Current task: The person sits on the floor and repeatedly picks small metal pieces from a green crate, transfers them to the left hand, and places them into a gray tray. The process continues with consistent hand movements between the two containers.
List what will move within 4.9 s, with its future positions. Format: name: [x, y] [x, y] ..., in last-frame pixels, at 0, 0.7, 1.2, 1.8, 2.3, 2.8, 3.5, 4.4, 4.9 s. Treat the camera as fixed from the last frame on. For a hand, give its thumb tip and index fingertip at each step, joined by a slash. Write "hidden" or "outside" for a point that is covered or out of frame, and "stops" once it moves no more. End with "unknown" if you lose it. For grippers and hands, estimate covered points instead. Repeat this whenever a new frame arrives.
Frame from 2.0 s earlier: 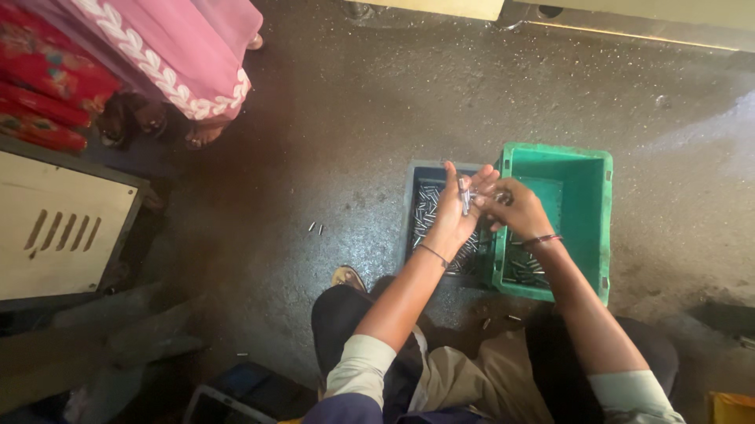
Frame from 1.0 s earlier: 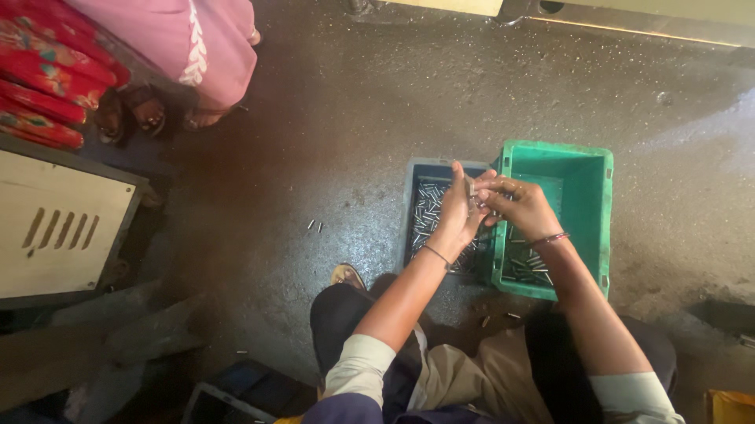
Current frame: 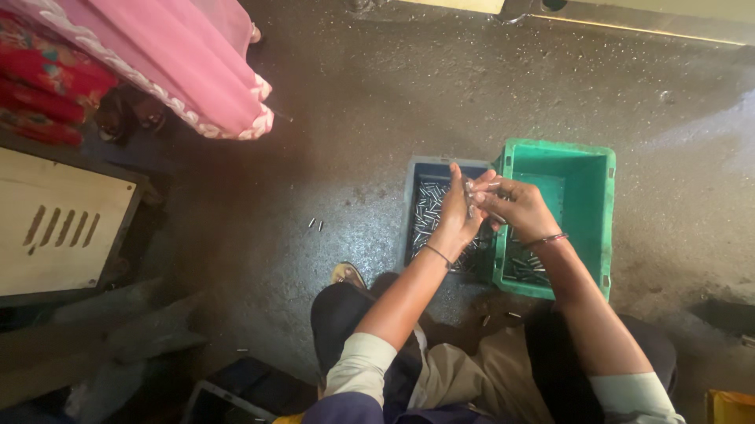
small flat slotted metal gauge: [468, 196] [448, 182] [458, 189] [466, 190] [453, 186] [465, 183] stops
handful of small steel pins: [492, 198] [475, 210] [480, 195] [476, 197] [471, 207] hidden hidden hidden hidden
left hand: [452, 170]/[491, 178] [428, 158]/[462, 164] [442, 165]/[473, 174] [453, 163]/[483, 179] [430, 169]/[458, 174] [465, 186]/[469, 179] [464, 190]/[466, 188] stops
right hand: [480, 197]/[475, 194] [474, 201]/[474, 193] [485, 196]/[485, 184] [483, 197]/[482, 189] [486, 204]/[483, 194] [522, 240]/[535, 223] [517, 247]/[528, 235] [493, 229]/[518, 223] [497, 239]/[504, 233]

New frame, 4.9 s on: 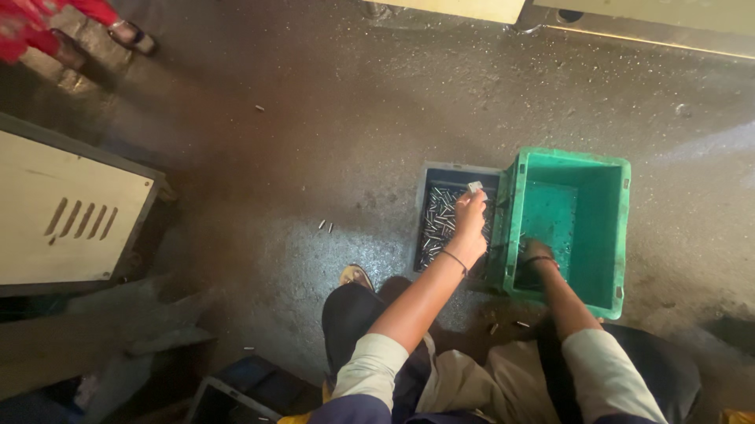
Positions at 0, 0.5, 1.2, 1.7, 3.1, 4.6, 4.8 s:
small flat slotted metal gauge: [474, 190] [476, 190] [486, 188] [491, 203] [485, 201] [477, 190] [479, 191]
handful of small steel pins: hidden [560, 218] [499, 208] [503, 214] [497, 213] [488, 210] [489, 211]
left hand: [481, 194]/[483, 192] [479, 191]/[479, 190] [486, 194]/[502, 190] [478, 184]/[501, 201] [471, 175]/[496, 197] [459, 178]/[478, 188] [460, 177]/[477, 191]
right hand: [508, 246]/[515, 240] [565, 207]/[563, 204] [518, 186]/[498, 197] [517, 196]/[513, 190] [499, 204]/[497, 197] [493, 205]/[493, 194] [492, 203]/[496, 197]

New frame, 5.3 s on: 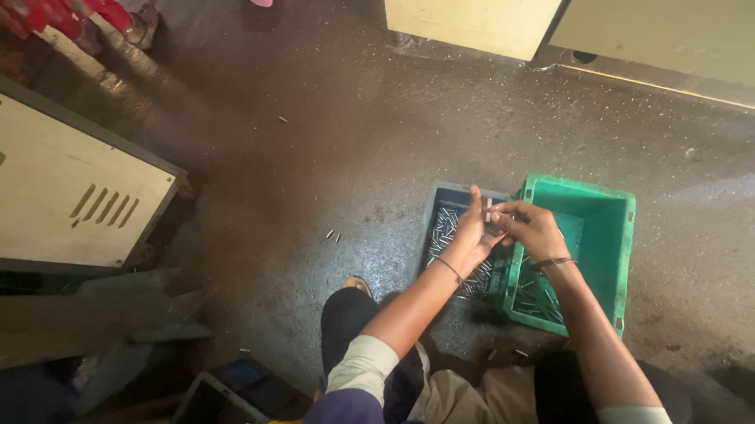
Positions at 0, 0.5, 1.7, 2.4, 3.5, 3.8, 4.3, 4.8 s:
left hand: [472, 191]/[493, 207] [474, 192]/[495, 208] [481, 193]/[496, 213] [466, 185]/[510, 193] [464, 183]/[498, 192] [464, 179]/[490, 200] [470, 187]/[504, 200] [487, 187]/[520, 203]
right hand: [497, 218]/[495, 211] [498, 216]/[495, 209] [494, 219]/[497, 217] [505, 219]/[508, 208] [515, 202]/[507, 206] [497, 227]/[495, 221] [501, 217]/[495, 208] [502, 217]/[501, 210]

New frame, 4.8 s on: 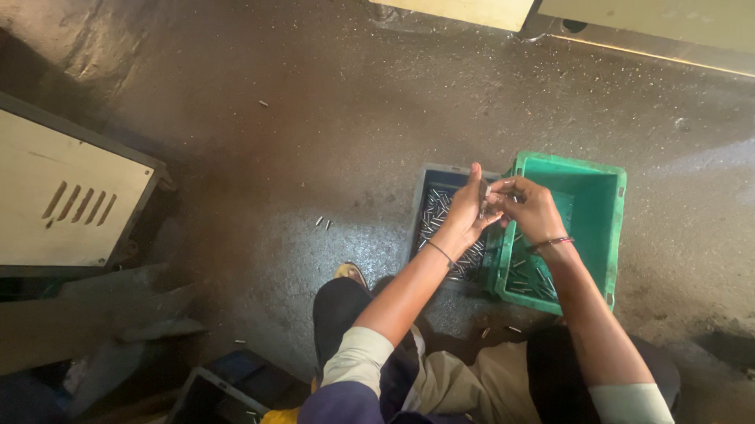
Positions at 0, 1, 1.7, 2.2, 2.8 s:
small flat slotted metal gauge: [484, 196] [476, 191] stops
left hand: [476, 166]/[510, 182] [460, 163]/[486, 184] [454, 168]/[482, 182] [454, 162]/[485, 172] [456, 162]/[487, 177]

